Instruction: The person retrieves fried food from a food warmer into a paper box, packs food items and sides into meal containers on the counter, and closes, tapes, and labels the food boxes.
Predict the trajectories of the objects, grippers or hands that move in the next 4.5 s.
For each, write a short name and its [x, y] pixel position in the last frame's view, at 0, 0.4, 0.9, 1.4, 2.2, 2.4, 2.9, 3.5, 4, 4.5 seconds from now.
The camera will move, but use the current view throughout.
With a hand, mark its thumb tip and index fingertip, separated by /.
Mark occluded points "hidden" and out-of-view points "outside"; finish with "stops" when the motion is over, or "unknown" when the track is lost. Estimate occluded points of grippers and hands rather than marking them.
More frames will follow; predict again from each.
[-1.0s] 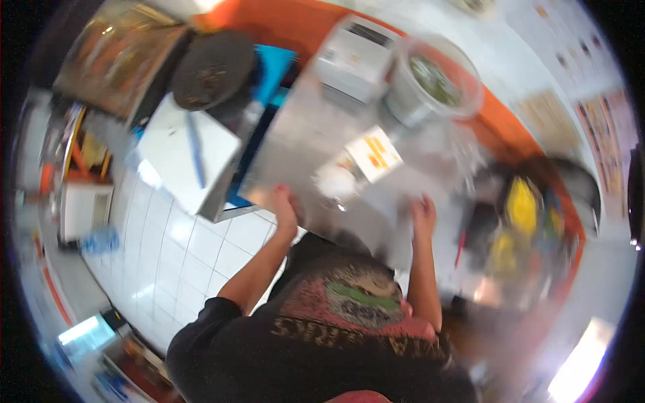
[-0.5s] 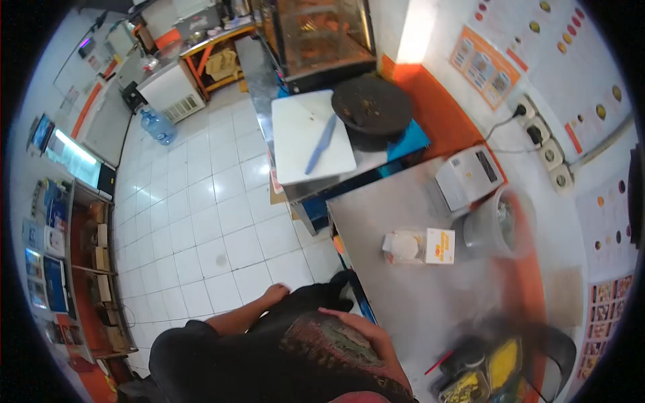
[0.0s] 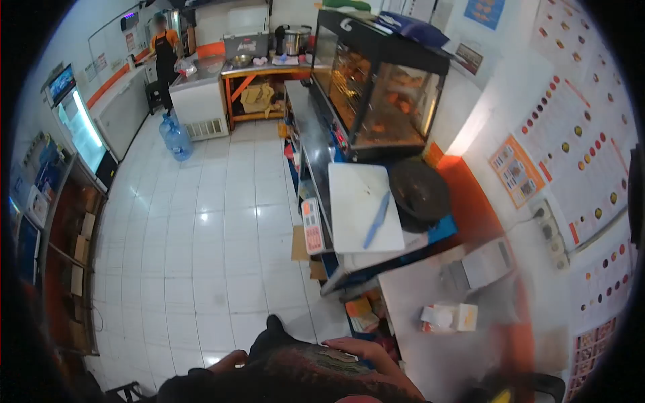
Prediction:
sliding glass warmer door: [324, 62] [324, 62] [324, 62] [324, 62] [339, 76] [353, 80] [353, 80] [353, 80] [353, 80] hidden
sliding glass warmer door: [322, 58] [322, 58] [322, 58] [322, 58] [322, 58] [333, 62] [343, 73] [342, 75] [342, 75] hidden
left hand: [252, 356]/[248, 355] [223, 283]/[222, 283] [265, 214]/[265, 214] [313, 83]/[317, 88] [328, 78]/[334, 82] [321, 60]/[319, 61] [320, 66]/[322, 69] [286, 139]/[289, 140] [189, 166]/[196, 177] [114, 190]/[123, 188]
right hand: [337, 344]/[324, 339] [253, 279]/[258, 290] [301, 192]/[297, 198] [314, 187]/[311, 194] [297, 168]/[310, 168] [305, 188]/[306, 196] [308, 179]/[311, 186] [288, 234]/[291, 237] [260, 201]/[260, 206] [170, 184]/[172, 187]

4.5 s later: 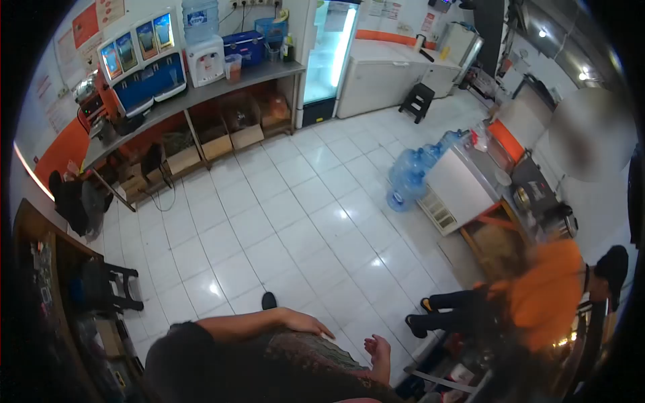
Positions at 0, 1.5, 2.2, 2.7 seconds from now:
left hand: [318, 338]/[332, 341] [270, 52]/[272, 53] [286, 39]/[288, 37] [285, 31]/[288, 27]
right hand: [376, 331]/[373, 331] [318, 115]/[318, 123] [314, 85]/[314, 88] [316, 89]/[316, 93]

